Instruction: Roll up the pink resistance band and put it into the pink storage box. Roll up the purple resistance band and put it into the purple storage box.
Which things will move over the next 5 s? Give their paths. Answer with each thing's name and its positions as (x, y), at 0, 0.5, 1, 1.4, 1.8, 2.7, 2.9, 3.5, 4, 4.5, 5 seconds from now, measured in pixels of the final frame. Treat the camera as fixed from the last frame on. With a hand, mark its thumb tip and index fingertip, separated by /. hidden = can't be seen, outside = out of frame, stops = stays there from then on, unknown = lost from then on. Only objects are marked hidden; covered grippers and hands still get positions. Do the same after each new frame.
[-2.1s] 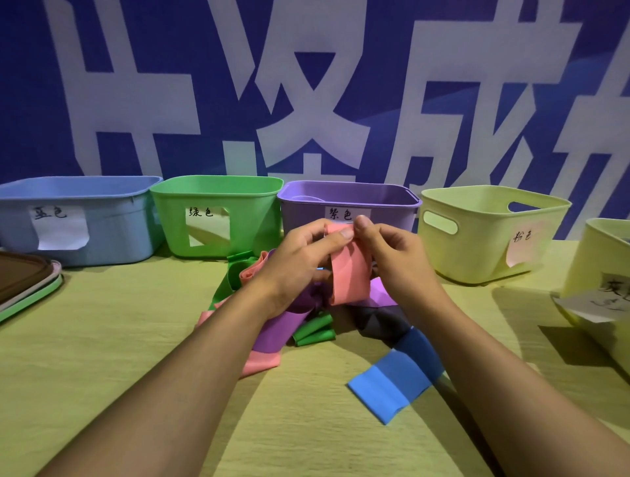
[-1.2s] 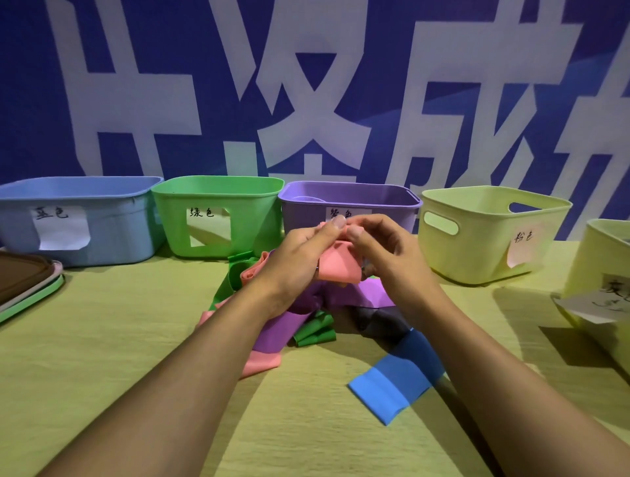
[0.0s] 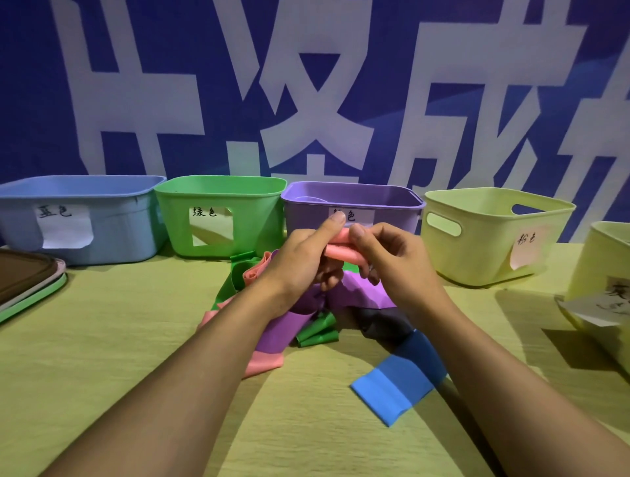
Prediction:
pink resistance band: (344, 248) (352, 251) (345, 239) (356, 234) (353, 232) (345, 225) (359, 223) (463, 186) hidden hidden hidden
left hand: (340, 214)/(358, 256) (351, 234)/(364, 254) (346, 222)/(362, 246) (344, 215)/(361, 240) (350, 220)/(356, 238) (346, 229)/(350, 218) (355, 233)/(347, 202) (347, 225)/(347, 212) (345, 228)/(346, 219) (350, 248)/(348, 235) (359, 295)/(349, 267)
right hand: (356, 225)/(349, 245) (362, 216)/(346, 263) (351, 229)/(343, 249) (346, 237)/(339, 241) (345, 243)/(346, 233) (357, 233)/(349, 231) (363, 226)/(359, 229) (453, 181)/(468, 193) (463, 194)/(472, 194) (371, 229)/(373, 222) (414, 283)/(433, 290)

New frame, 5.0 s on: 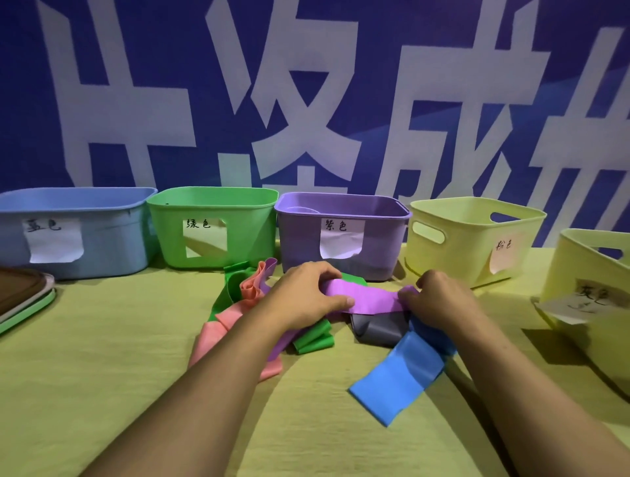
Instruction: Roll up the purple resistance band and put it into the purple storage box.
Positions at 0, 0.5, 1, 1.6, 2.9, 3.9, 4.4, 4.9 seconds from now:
purple resistance band: (368, 298) (371, 295) (370, 281) (367, 261) (306, 272) hidden hidden (389, 378)
left hand: (353, 302)/(343, 275) (343, 288)/(339, 272) (378, 279)/(368, 244) (345, 194)/(353, 198) (227, 180)/(229, 172) (364, 89)/(368, 71) (339, 65)/(338, 27) (334, 155)/(329, 126)
right hand: (404, 288)/(421, 295) (397, 273)/(416, 271) (386, 237)/(367, 243) (348, 276)/(342, 263) (395, 247)/(381, 248) (339, 216)/(341, 191) (334, 289)/(337, 293) (337, 366)/(352, 366)

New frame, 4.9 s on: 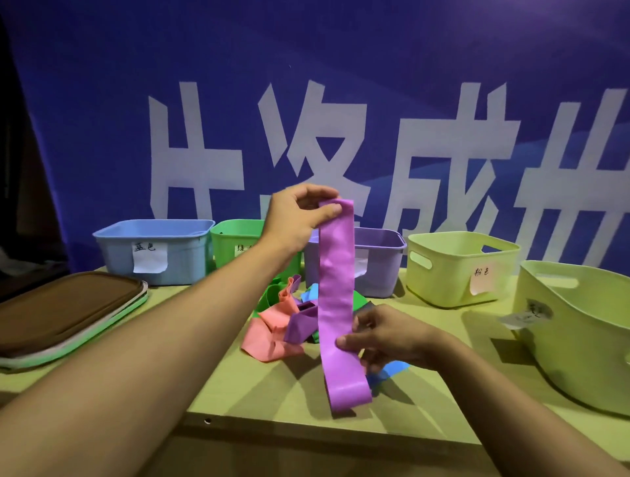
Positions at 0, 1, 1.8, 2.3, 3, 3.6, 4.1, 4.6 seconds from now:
purple resistance band: (337, 305) (342, 335) stops
left hand: (338, 212)/(335, 195) (344, 269)/(343, 255) (344, 273)/(342, 261) (344, 276)/(340, 260) (342, 269)/(341, 263) (345, 276)/(342, 262) (343, 276)/(342, 261) (341, 268)/(341, 263)
right hand: (337, 342)/(348, 344) (356, 255)/(352, 261) (349, 268)/(347, 263) (349, 270)/(348, 262) (353, 261)/(348, 262) (353, 265)/(349, 264) (351, 268)/(349, 261) (355, 263)/(348, 262)

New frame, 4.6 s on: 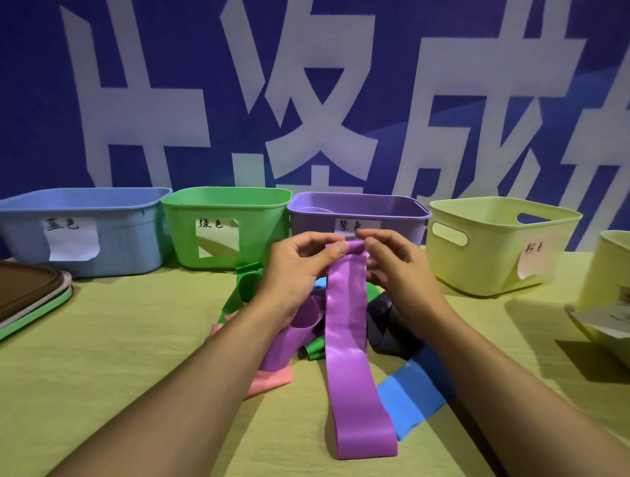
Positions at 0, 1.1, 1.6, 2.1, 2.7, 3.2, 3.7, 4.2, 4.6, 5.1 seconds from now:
purple resistance band: (348, 347) (353, 338) (351, 337) (358, 333) (356, 326) (360, 320) (359, 314) (356, 307) (356, 300) (357, 293)
left hand: (346, 247)/(346, 240) (349, 234)/(345, 250) (351, 250)/(350, 254) (354, 263)/(350, 250) (352, 238)/(349, 264) (351, 252)/(349, 256) (351, 266)/(348, 252) (351, 231)/(349, 254) (356, 239)/(342, 261) (355, 260)/(349, 255)
right hand: (367, 240)/(356, 238) (356, 248)/(346, 254) (359, 237)/(348, 256) (357, 243)/(349, 258) (354, 251)/(347, 250) (363, 229)/(354, 277) (357, 246)/(349, 263) (355, 249)/(345, 249) (353, 252)/(343, 245) (362, 233)/(347, 257)

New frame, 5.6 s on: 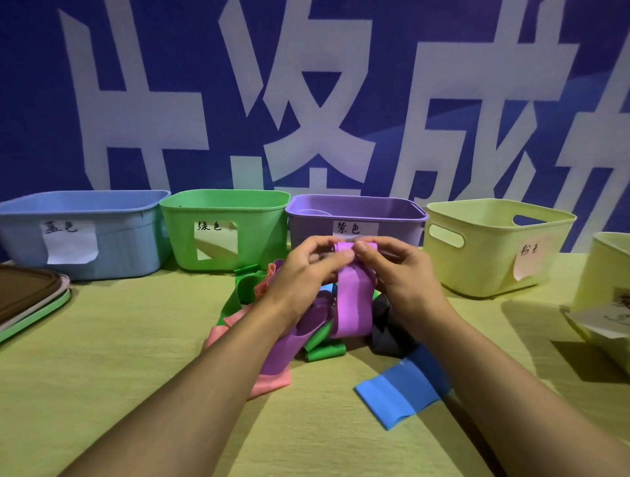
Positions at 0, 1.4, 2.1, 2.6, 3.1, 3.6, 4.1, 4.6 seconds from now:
purple resistance band: (354, 285) (358, 287) (344, 279) (339, 270) (343, 265) (354, 268) (342, 255) (347, 250)
left hand: (357, 256)/(348, 247) (359, 260)/(366, 265) (339, 228)/(359, 268) (338, 229)/(350, 277) (348, 232)/(361, 267) (362, 252)/(364, 270) (354, 267)/(350, 264) (354, 261)/(346, 254)
right hand: (358, 247)/(352, 244) (366, 231)/(361, 287) (348, 245)/(342, 268) (340, 262)/(342, 261) (352, 245)/(338, 273) (362, 231)/(353, 294) (353, 243)/(348, 269) (359, 249)/(348, 260)

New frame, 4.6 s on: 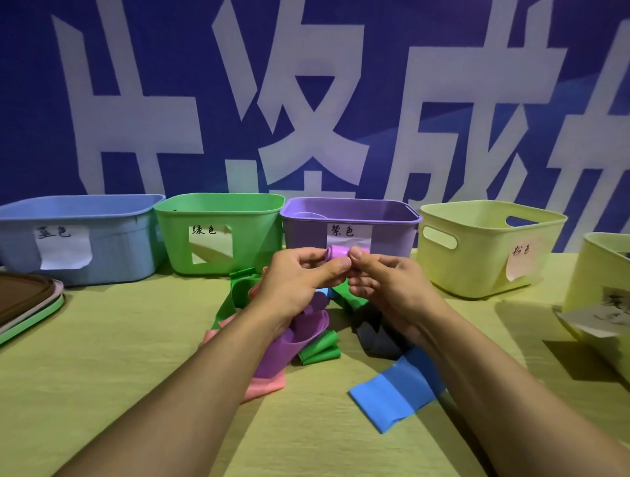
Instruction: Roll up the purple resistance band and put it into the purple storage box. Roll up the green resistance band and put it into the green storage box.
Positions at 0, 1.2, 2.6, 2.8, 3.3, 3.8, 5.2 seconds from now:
purple resistance band: (341, 253) (325, 201) hidden hidden hidden hidden hidden
green resistance band: (348, 296) (348, 296) (348, 296) (344, 288) (342, 264) (346, 269) (364, 256)
left hand: (348, 263)/(341, 257) (336, 195)/(322, 195) (325, 270)/(320, 259) (339, 291)/(330, 275) (341, 272)/(332, 254) (360, 305)/(349, 215) (331, 263)/(332, 245)
right hand: (353, 252)/(342, 262) (367, 246)/(367, 253) (343, 284)/(353, 270) (340, 303)/(355, 290) (354, 259)/(344, 262) (336, 264)/(331, 239) (397, 231)/(402, 226)

